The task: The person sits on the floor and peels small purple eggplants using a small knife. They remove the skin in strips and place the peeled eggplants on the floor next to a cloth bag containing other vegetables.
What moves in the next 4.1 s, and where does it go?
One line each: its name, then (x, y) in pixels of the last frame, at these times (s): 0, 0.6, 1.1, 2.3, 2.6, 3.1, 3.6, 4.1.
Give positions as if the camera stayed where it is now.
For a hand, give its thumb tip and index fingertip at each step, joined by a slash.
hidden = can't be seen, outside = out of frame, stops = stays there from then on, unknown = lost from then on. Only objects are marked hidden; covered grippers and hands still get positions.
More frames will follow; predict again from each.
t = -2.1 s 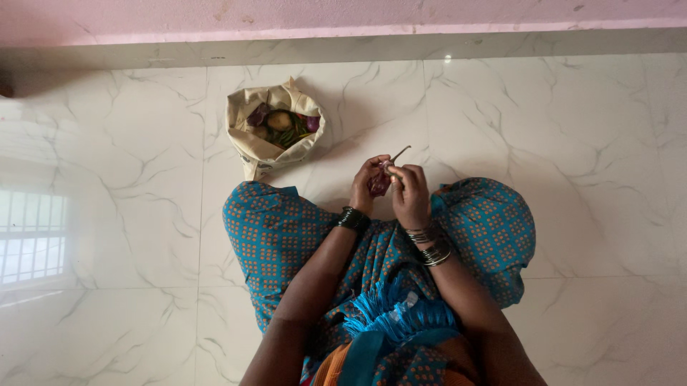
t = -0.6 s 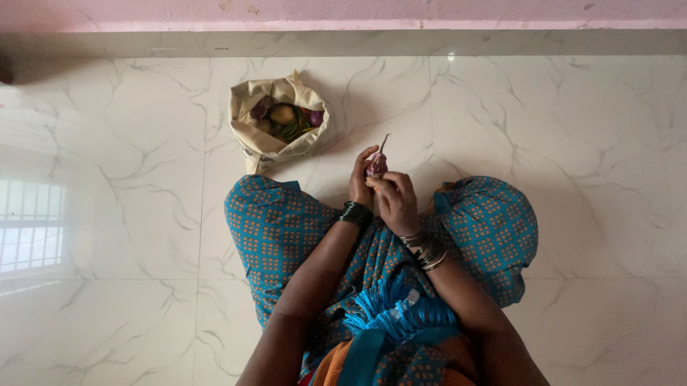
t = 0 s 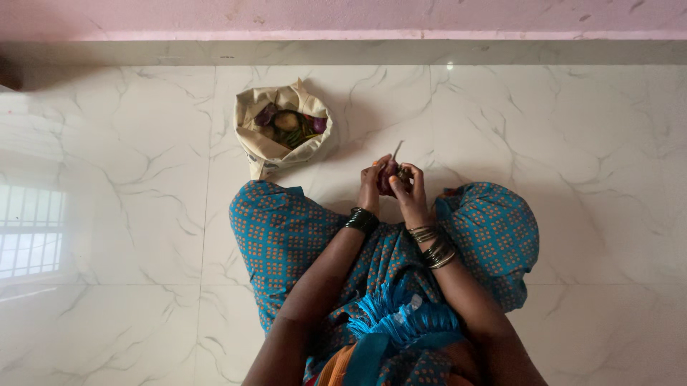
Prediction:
long-stemmed striped purple eggplant: (388, 177) (396, 126) stops
small purple eggplant: (319, 125) (319, 125) hidden (290, 115) (354, 158) (373, 172) (379, 189) (385, 188)
small green patterned rag: (404, 174) (395, 130) (458, 153) (454, 158) (439, 162) (374, 188) (384, 183) (388, 177)
left hand: (375, 164)/(387, 157) (378, 164)/(384, 163) (334, 115)/(337, 114) (301, 117)/(285, 111) (342, 159)/(351, 149) (364, 167)/(376, 170) (370, 173)/(382, 170) (377, 172)/(388, 170)
right hand: (394, 179)/(401, 166) (396, 131)/(394, 110) (467, 142)/(469, 134) (453, 155)/(461, 148) (442, 158)/(446, 152) (386, 195)/(376, 179) (394, 189)/(383, 172) (397, 181)/(390, 168)

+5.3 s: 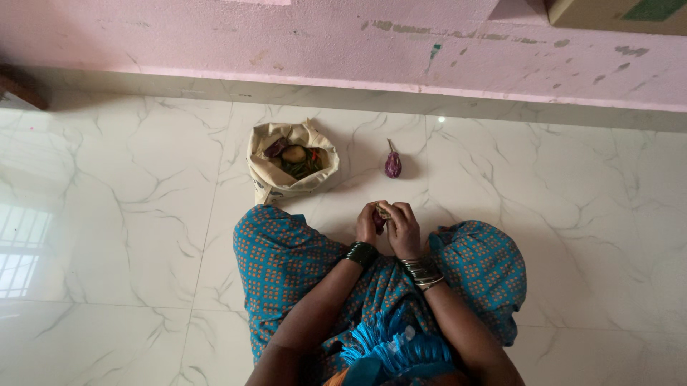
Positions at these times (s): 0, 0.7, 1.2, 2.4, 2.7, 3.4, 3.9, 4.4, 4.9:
small purple eggplant: (379, 221) (372, 208) (375, 217) (376, 216) (373, 208) (372, 205) (376, 206) (388, 216) (381, 202)
small green patterned rag: (383, 212) (374, 217) (381, 214) (380, 213) (374, 219) (373, 216) (380, 212) (397, 203) (380, 211)
left hand: (371, 204)/(383, 206) (362, 202)/(375, 200) (367, 200)/(378, 199) (369, 201)/(378, 201) (362, 200)/(373, 200) (359, 197)/(371, 196) (366, 198)/(375, 194) (382, 204)/(390, 201) (369, 197)/(381, 194)
right hand: (391, 220)/(383, 202) (386, 223)/(377, 206) (389, 218)/(381, 200) (391, 220)/(381, 200) (384, 224)/(373, 206) (385, 223)/(374, 204) (390, 219)/(384, 203) (402, 208)/(398, 196) (391, 217)/(385, 204)

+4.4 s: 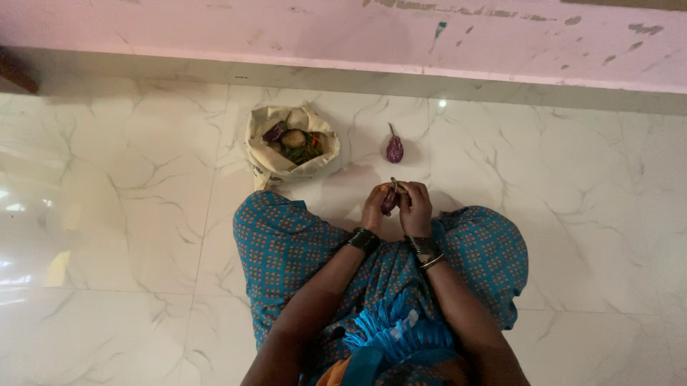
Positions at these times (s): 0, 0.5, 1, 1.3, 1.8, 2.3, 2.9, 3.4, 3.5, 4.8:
small purple eggplant: (389, 202) (382, 187) (376, 185) (387, 197) (380, 198) (374, 189) (366, 187) stops
small green patterned rag: (398, 189) (381, 196) (374, 199) (395, 186) (386, 189) (374, 196) (371, 200) stops
left hand: (383, 189)/(391, 186) (370, 182)/(381, 180) (364, 181)/(376, 176) (379, 186)/(391, 185) (372, 183)/(387, 179) (364, 183)/(375, 178) (357, 183)/(368, 180) stops
right hand: (403, 193)/(400, 181) (392, 203)/(387, 189) (384, 208)/(377, 193) (399, 193)/(397, 180) (397, 198)/(389, 182) (386, 204)/(375, 190) stops

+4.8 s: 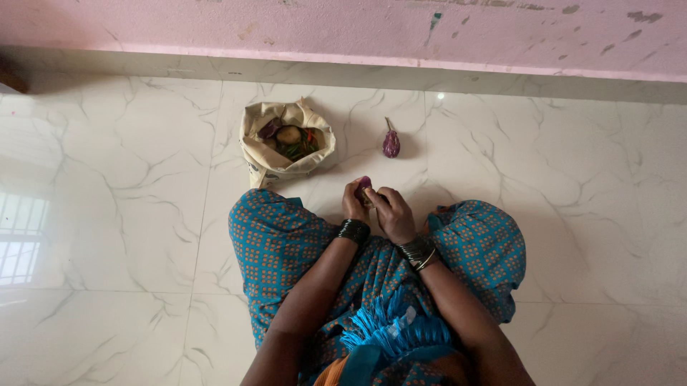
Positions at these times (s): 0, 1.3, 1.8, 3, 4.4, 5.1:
small green patterned rag: (367, 199) (376, 195) (375, 194) (399, 190) (370, 195) (373, 196)
left hand: (354, 182)/(362, 180) (356, 183)/(367, 180) (362, 182)/(372, 182) (364, 180)/(376, 177) (360, 180)/(369, 179) (365, 181)/(378, 178)
right hand: (380, 203)/(368, 188) (385, 198)/(377, 183) (384, 200)/(377, 184) (403, 189)/(400, 180) (375, 210)/(366, 194) (379, 204)/(373, 190)

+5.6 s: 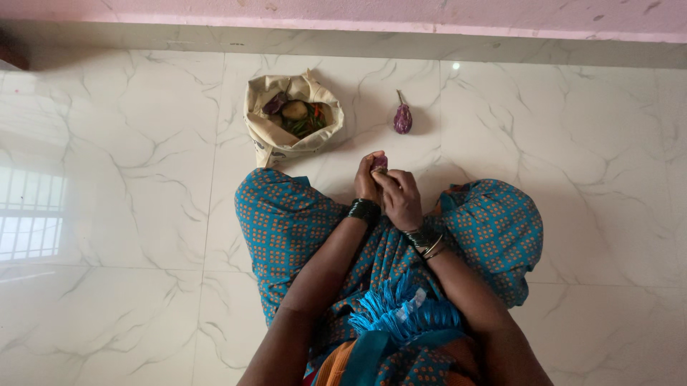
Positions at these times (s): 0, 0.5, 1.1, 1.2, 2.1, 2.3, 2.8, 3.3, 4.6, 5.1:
small purple eggplant: (380, 164) (388, 175) (386, 177) (377, 170) (380, 175) (385, 177) (378, 178) (379, 161) (379, 163) (391, 159)
small green patterned rag: (381, 173) (398, 166) (395, 169) (380, 176) (388, 170) (398, 171) (387, 179) (392, 156) (393, 161) (404, 157)
left hand: (369, 156)/(380, 154) (381, 161)/(392, 161) (379, 160)/(389, 159) (367, 159)/(379, 158) (373, 160)/(384, 161) (377, 164)/(387, 164) (375, 156)/(383, 161) (374, 149)/(378, 142) (377, 156)/(376, 148) (386, 157)/(387, 147)
right hand: (388, 186)/(379, 170) (399, 171)/(396, 158) (398, 174)/(394, 161) (390, 180)/(383, 168) (392, 177)/(388, 164) (396, 173)/(396, 163) (388, 184)/(388, 174) (390, 156)/(388, 147) (392, 162)/(390, 152) (402, 156)/(401, 147)

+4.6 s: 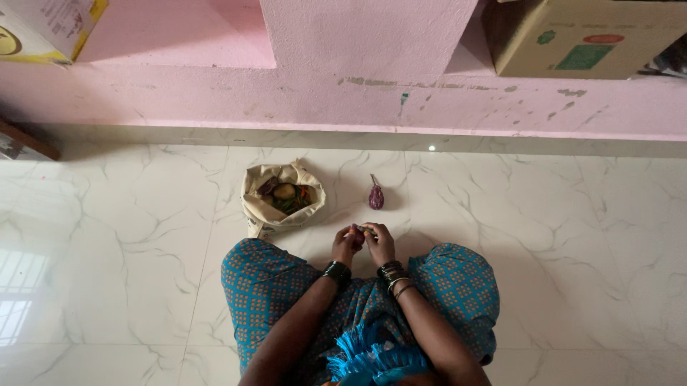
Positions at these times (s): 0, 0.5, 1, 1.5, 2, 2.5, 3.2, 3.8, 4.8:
small purple eggplant: (356, 234) (367, 230) (364, 234) (358, 230) (352, 227) (352, 228) (349, 226) (352, 227) (371, 237)
small green patterned rag: (367, 232) (377, 228) (374, 227) (366, 230) (357, 233) (359, 234) (355, 236) (360, 232) (380, 226)
left hand: (354, 228)/(354, 221) (362, 228)/(363, 220) (361, 226)/(364, 220) (354, 226)/(358, 218) (350, 224)/(352, 215) (349, 223)/(352, 217) (345, 222)/(350, 215) (350, 223)/(353, 217) (365, 229)/(370, 226)
right hand: (366, 233)/(365, 224) (375, 227)/(374, 220) (372, 226)/(371, 218) (368, 231)/(365, 223) (362, 236)/(359, 228) (364, 235)/(360, 227) (361, 237)/(358, 229) (365, 235)/(363, 227) (380, 227)/(379, 221)

